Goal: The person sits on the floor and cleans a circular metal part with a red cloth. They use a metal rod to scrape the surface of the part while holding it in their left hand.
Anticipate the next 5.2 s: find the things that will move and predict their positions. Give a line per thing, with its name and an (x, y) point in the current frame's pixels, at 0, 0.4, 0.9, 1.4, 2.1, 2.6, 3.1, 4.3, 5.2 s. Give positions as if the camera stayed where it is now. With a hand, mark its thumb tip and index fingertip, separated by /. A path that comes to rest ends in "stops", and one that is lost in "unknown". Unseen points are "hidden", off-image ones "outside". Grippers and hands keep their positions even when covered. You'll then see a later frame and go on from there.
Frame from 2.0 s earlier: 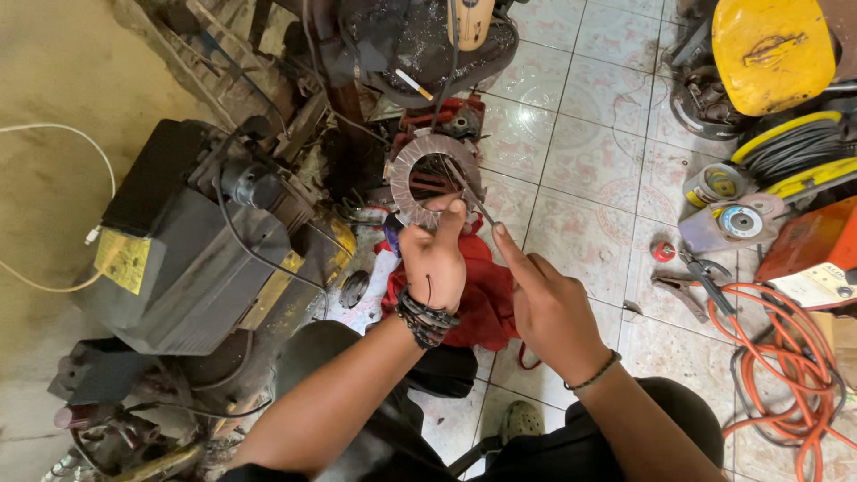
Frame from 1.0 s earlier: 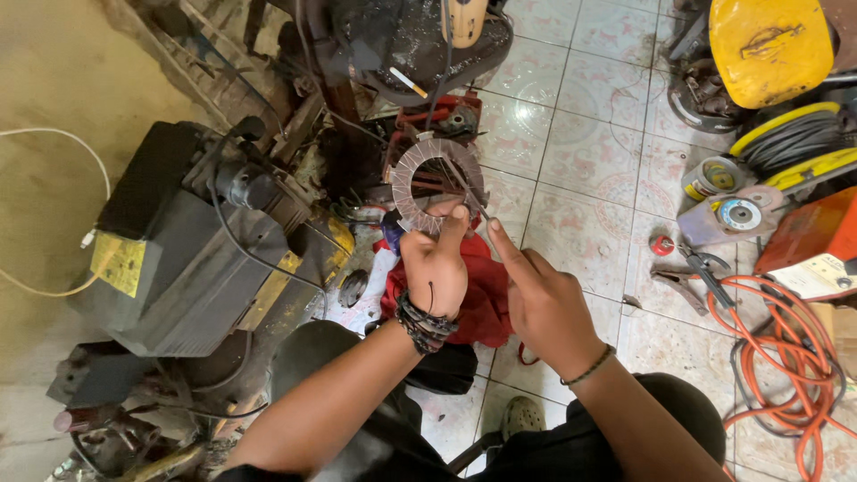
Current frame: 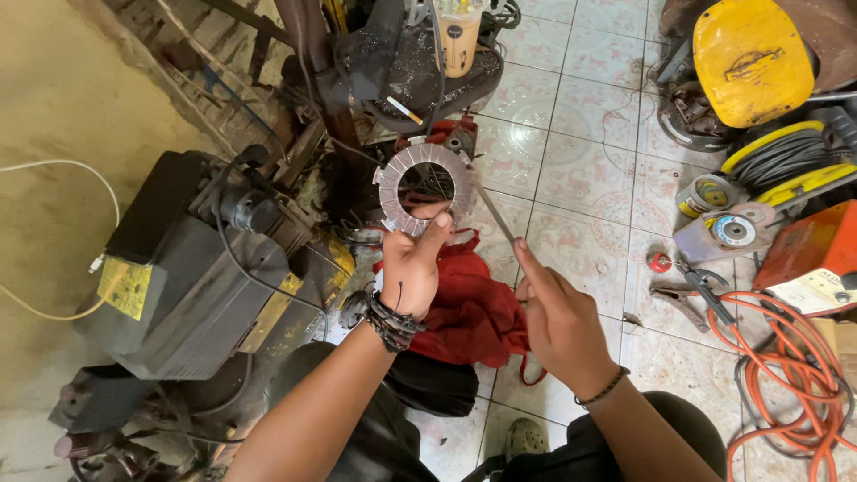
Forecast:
circular metal clutch plate ring: (427, 189) (436, 194) (427, 195) (431, 201) (426, 197) (432, 198) (432, 200) (433, 200) (408, 181)
thin metal hacksaw blade: (503, 225) (484, 229) (475, 232) (477, 230) (471, 227) (467, 218) (471, 221) (472, 226) (494, 238)
left hand: (439, 231)/(448, 244) (456, 223)/(465, 248) (445, 226)/(448, 231) (455, 216)/(465, 241) (445, 229)/(454, 245) (449, 228)/(461, 248) (454, 230)/(463, 255) (444, 234)/(452, 249) (431, 202)/(436, 199)
right hand: (540, 290)/(519, 247) (524, 294)/(502, 248) (518, 301)/(491, 253) (518, 300)/(490, 252) (514, 297)/(485, 249) (509, 286)/(478, 238) (514, 291)/(482, 244) (517, 294)/(482, 247) (537, 298)/(509, 257)

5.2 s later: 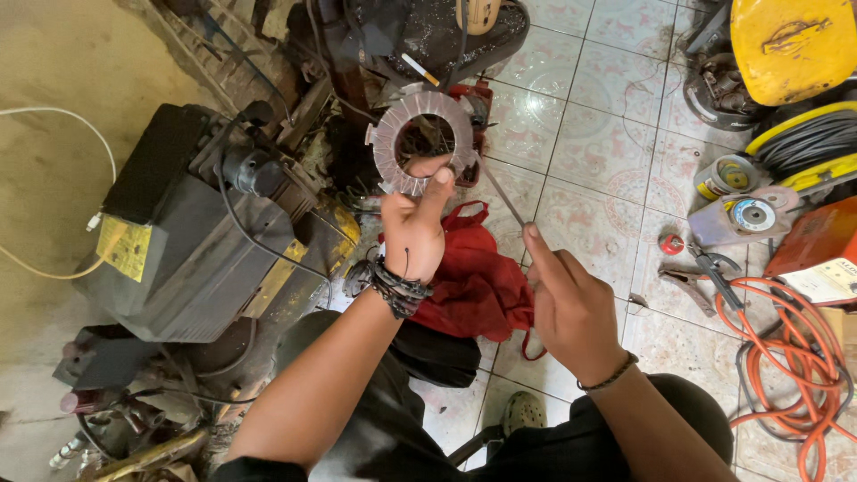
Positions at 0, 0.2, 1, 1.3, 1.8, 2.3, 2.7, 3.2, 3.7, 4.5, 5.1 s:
circular metal clutch plate ring: (423, 143) (461, 159) (415, 146) (413, 145) (425, 155) (432, 162) (443, 165) (400, 142) (391, 138) (448, 211) (495, 198)
thin metal hacksaw blade: (513, 210) (510, 200) (490, 207) (491, 209) (486, 204) (483, 198) (487, 192) (503, 209) (508, 197) (545, 228) (568, 218)
left hand: (448, 168)/(453, 165) (469, 184)/(474, 174) (439, 175)/(450, 189) (438, 168)/(446, 186) (448, 182)/(460, 204) (451, 195)/(463, 214) (461, 200)/(473, 225) (432, 156)/(448, 187) (414, 164)/(424, 210) (468, 228)/(473, 226) (509, 224)/(512, 240)
right hand: (554, 276)/(528, 230) (559, 263)/(529, 221) (539, 279)/(508, 230) (542, 282)/(509, 231) (534, 279)/(500, 227) (532, 273)/(497, 221) (534, 270)/(500, 217) (548, 281)/(520, 231) (518, 262)/(521, 209) (530, 272)/(555, 225) (554, 265)/(580, 217)

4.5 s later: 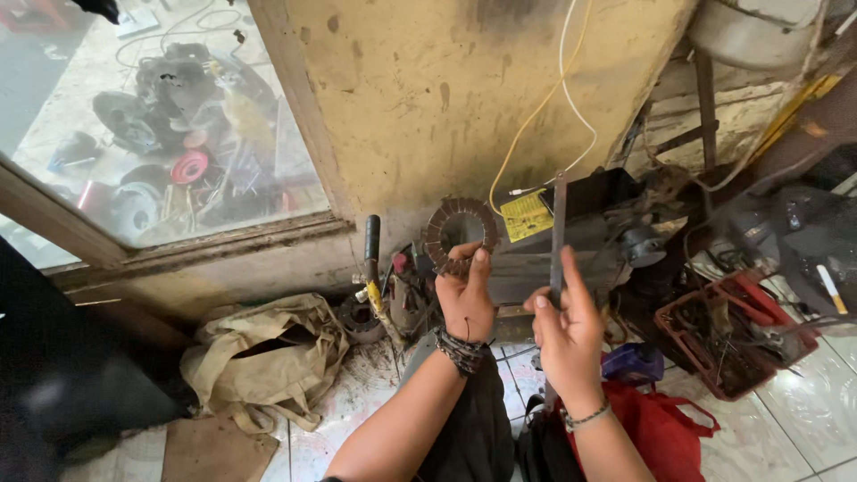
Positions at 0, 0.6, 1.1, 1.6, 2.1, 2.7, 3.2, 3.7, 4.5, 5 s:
circular metal clutch plate ring: (461, 236) (507, 223) (490, 208) (486, 214) (489, 207) (493, 215) (468, 187) (489, 201) (574, 259) (515, 204)
thin metal hacksaw blade: (557, 254) (580, 245) (569, 253) (532, 244) (528, 241) (524, 237) (576, 242) (567, 244) (637, 270) (541, 250)
left hand: (480, 253)/(485, 250) (520, 249)/(524, 264) (506, 230)/(514, 245) (502, 236)/(510, 252) (505, 233)/(507, 245) (501, 246)/(503, 254) (485, 212)/(492, 226) (499, 231)/(499, 231) (562, 296)/(562, 316) (521, 242)/(524, 239)
right hand: (542, 298)/(567, 252) (566, 292)/(592, 244) (575, 312)/(577, 262) (556, 308)/(545, 262) (555, 306)/(542, 260) (551, 304)/(534, 255) (588, 303)/(586, 260) (569, 303)/(579, 260) (604, 293)/(659, 262) (567, 308)/(557, 265)

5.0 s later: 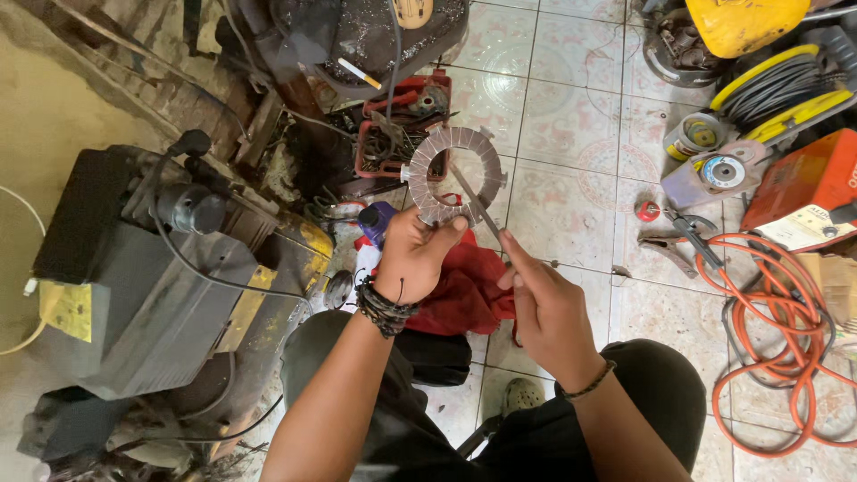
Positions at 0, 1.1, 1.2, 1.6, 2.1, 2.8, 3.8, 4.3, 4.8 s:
circular metal clutch plate ring: (454, 174) (440, 168) (438, 170) (418, 161) (393, 148) (520, 220) (409, 181) (406, 180) (400, 178)
thin metal hacksaw blade: (487, 220) (477, 230) (478, 231) (477, 232) (482, 236) (586, 215) (469, 215) (465, 218) (465, 220)
left hand: (467, 214)/(469, 210) (449, 211)/(451, 219) (448, 214)/(449, 224) (428, 204)/(428, 211) (410, 196)/(410, 206) (544, 250)/(540, 250) (431, 210)/(433, 223) (427, 217)/(428, 230) (420, 210)/(425, 222)
right hand: (522, 277)/(505, 233) (527, 289)/(493, 247) (530, 289)/(496, 248) (540, 291)/(498, 249) (552, 294)/(506, 254) (560, 250)/(611, 205) (508, 279)/(485, 234) (509, 283)/(481, 236) (510, 283)/(480, 239)

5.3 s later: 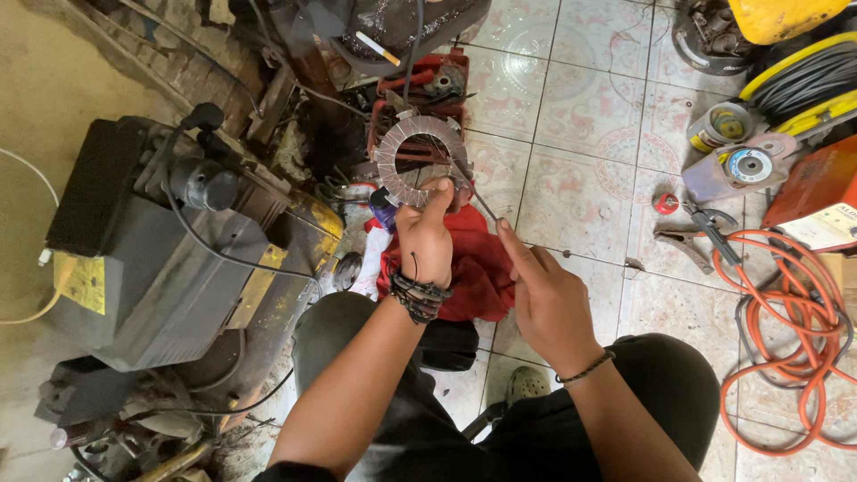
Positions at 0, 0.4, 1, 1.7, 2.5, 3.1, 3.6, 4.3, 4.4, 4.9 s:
circular metal clutch plate ring: (422, 161) (434, 169) (441, 178) (443, 182) (446, 176) (447, 176) (414, 161) (417, 165) (411, 163) (425, 167)
thin metal hacksaw blade: (485, 206) (486, 202) (481, 195) (481, 196) (484, 197) (479, 190) (475, 209) (475, 204) (476, 206) (471, 195)
left hand: (443, 197)/(449, 214) (452, 205)/(454, 216) (445, 205)/(447, 218) (467, 219)/(467, 228) (470, 207)/(471, 214) (472, 211)/(471, 215) (438, 189)/(441, 195) (437, 185)/(442, 191) (439, 187)/(443, 194) (450, 195)/(448, 197)

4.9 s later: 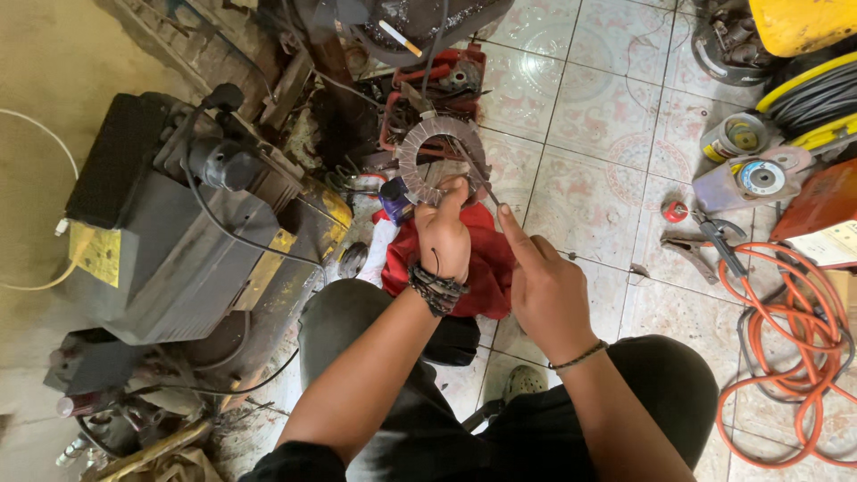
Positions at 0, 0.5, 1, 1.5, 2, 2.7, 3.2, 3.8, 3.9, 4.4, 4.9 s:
circular metal clutch plate ring: (442, 159) (432, 158) (437, 162) (453, 163) (425, 155) (446, 161) (431, 157) (433, 159) (443, 163) (411, 147) (455, 142)
thin metal hacksaw blade: (487, 189) (490, 200) (489, 200) (492, 186) (486, 200) (488, 187) (489, 200) (490, 202) (485, 191) (491, 212) (586, 204)
left hand: (464, 188)/(463, 190) (449, 192)/(452, 195) (457, 193)/(459, 196) (471, 204)/(469, 211) (446, 184)/(448, 186) (467, 202)/(468, 207) (447, 195)/(447, 199) (454, 195)/(457, 201) (456, 197)/(458, 205) (433, 176)/(434, 184) (459, 182)/(470, 191)
right hand: (530, 262)/(502, 212) (533, 269)/(502, 219) (533, 274)/(502, 220) (530, 261)/(503, 209) (529, 272)/(498, 219) (528, 261)/(501, 211) (531, 271)/(503, 221) (533, 271)/(503, 222) (527, 263)/(498, 215) (541, 283)/(508, 235) (593, 264)/(598, 223)

